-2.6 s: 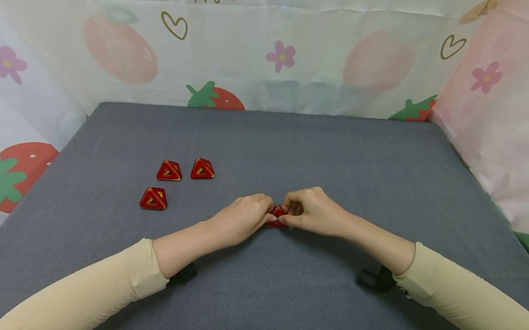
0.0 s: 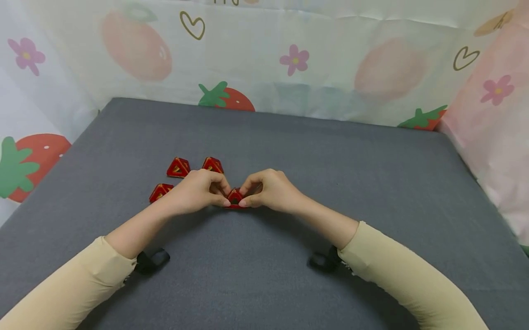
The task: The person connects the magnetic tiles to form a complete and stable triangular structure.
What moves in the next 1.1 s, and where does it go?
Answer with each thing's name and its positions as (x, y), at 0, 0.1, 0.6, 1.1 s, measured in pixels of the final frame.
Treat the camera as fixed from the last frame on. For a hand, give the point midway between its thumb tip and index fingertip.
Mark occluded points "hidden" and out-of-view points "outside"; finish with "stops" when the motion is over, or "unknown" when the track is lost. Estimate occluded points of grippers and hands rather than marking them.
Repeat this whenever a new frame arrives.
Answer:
red triangular magnetic tile pyramid: (235, 198) (231, 195) (212, 192) (207, 192)
left hand: (230, 198) (226, 196) (208, 191) (204, 191)
right hand: (239, 198) (235, 196) (217, 192) (213, 192)

